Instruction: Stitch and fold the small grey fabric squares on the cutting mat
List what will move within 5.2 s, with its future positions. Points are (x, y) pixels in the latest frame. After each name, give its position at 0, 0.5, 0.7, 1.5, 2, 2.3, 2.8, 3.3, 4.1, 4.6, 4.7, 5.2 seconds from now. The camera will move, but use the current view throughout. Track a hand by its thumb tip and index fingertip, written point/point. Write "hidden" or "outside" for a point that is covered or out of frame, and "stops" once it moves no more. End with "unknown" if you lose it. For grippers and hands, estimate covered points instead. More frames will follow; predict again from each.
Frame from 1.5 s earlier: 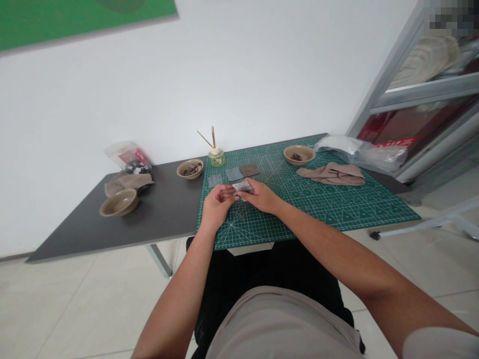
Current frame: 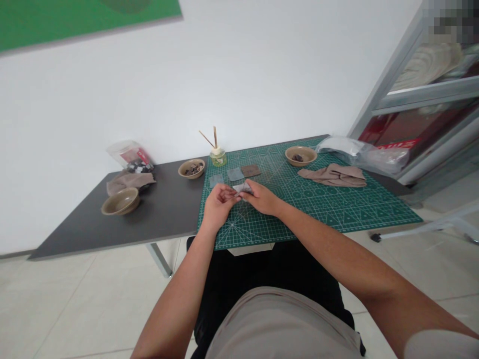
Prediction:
grey fabric square: (241, 188) (241, 188) (241, 188) (242, 189) (242, 188) (242, 188) (242, 189) (242, 189) (245, 191) (247, 200) stops
left hand: (241, 198)/(231, 193) (240, 197)/(230, 193) (242, 199)/(234, 194) (242, 199)/(232, 193) (241, 198)/(231, 193) (241, 198)/(231, 194) (240, 197)/(229, 194) (241, 198)/(230, 195) (230, 191)/(226, 188) (236, 195)/(233, 191) (236, 195)/(233, 190) (230, 197)/(230, 187)
right hand: (240, 194)/(246, 194) (240, 194)/(245, 194) (241, 194)/(247, 193) (239, 196)/(247, 194) (240, 195)/(247, 194) (240, 195)/(246, 195) (240, 195)/(246, 194) (241, 194)/(246, 194) (241, 192)/(242, 179) (238, 196)/(235, 189) (238, 196)/(236, 191) (245, 189)/(249, 185)

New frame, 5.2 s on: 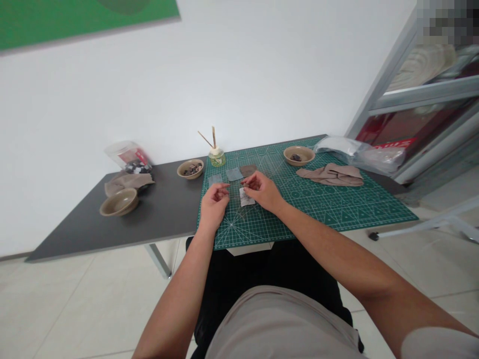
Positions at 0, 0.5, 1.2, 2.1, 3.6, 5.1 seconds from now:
left hand: (229, 197)/(229, 187) (228, 200)/(232, 188) (244, 203)/(241, 195) (246, 204)/(243, 194) (243, 204)/(243, 194) (248, 202)/(245, 193)
right hand: (244, 189)/(248, 185) (241, 190)/(244, 186) (245, 198)/(241, 191) (247, 200)/(248, 200) (250, 198)/(251, 198) (252, 193)/(252, 194)

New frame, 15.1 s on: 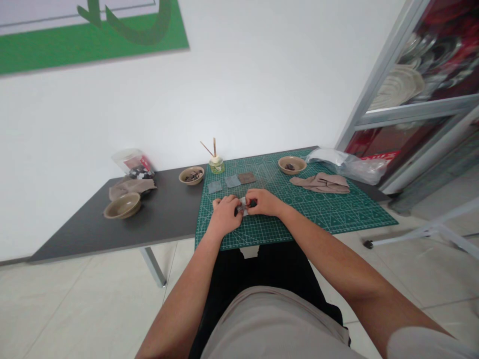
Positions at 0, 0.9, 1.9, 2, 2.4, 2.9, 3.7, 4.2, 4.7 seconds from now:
grey fabric square: (243, 206) (242, 206) (243, 206) (243, 207) (243, 206) (243, 205) (247, 199) (254, 186) (251, 198)
left hand: (241, 211)/(241, 209) (239, 209)/(241, 209) (237, 211)/(240, 209) (237, 211)/(240, 209) (237, 210)/(240, 209) (242, 207)/(243, 199) (232, 200)/(231, 200) stops
right hand: (248, 210)/(250, 208) (248, 211)/(249, 209) (248, 210)/(249, 208) (248, 207)/(248, 207) (246, 208)/(247, 208) (241, 203)/(243, 197) (243, 210)/(240, 193) (252, 195)/(251, 182) (254, 202)/(250, 198)

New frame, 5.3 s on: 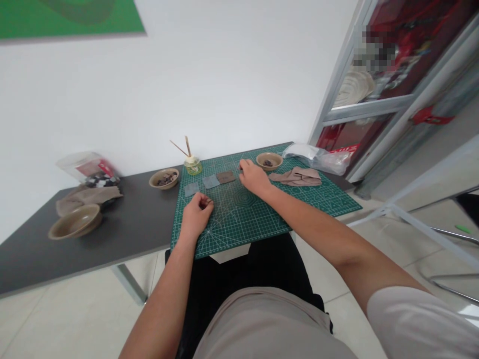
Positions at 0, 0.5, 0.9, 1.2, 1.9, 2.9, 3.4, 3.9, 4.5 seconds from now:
brown-grey fabric square: (225, 177) (225, 177) (225, 177) (223, 177) (226, 173) (222, 208) (222, 211) (224, 209) (224, 206)
left hand: (211, 203)/(210, 204) (213, 203)/(211, 204) (213, 204)/(211, 204) (213, 204)/(211, 205) (213, 204)/(212, 205) (200, 198)/(198, 199) (214, 208)/(215, 206) (221, 212)/(224, 205) (218, 209)/(221, 202)
right hand: (244, 172)/(239, 168) (241, 178)/(244, 177) (241, 175)/(242, 176) (226, 181)/(227, 173) (227, 181)/(229, 167) (231, 219)/(222, 215) (215, 207)/(217, 204) (221, 198)/(220, 191) (221, 191)/(220, 189)

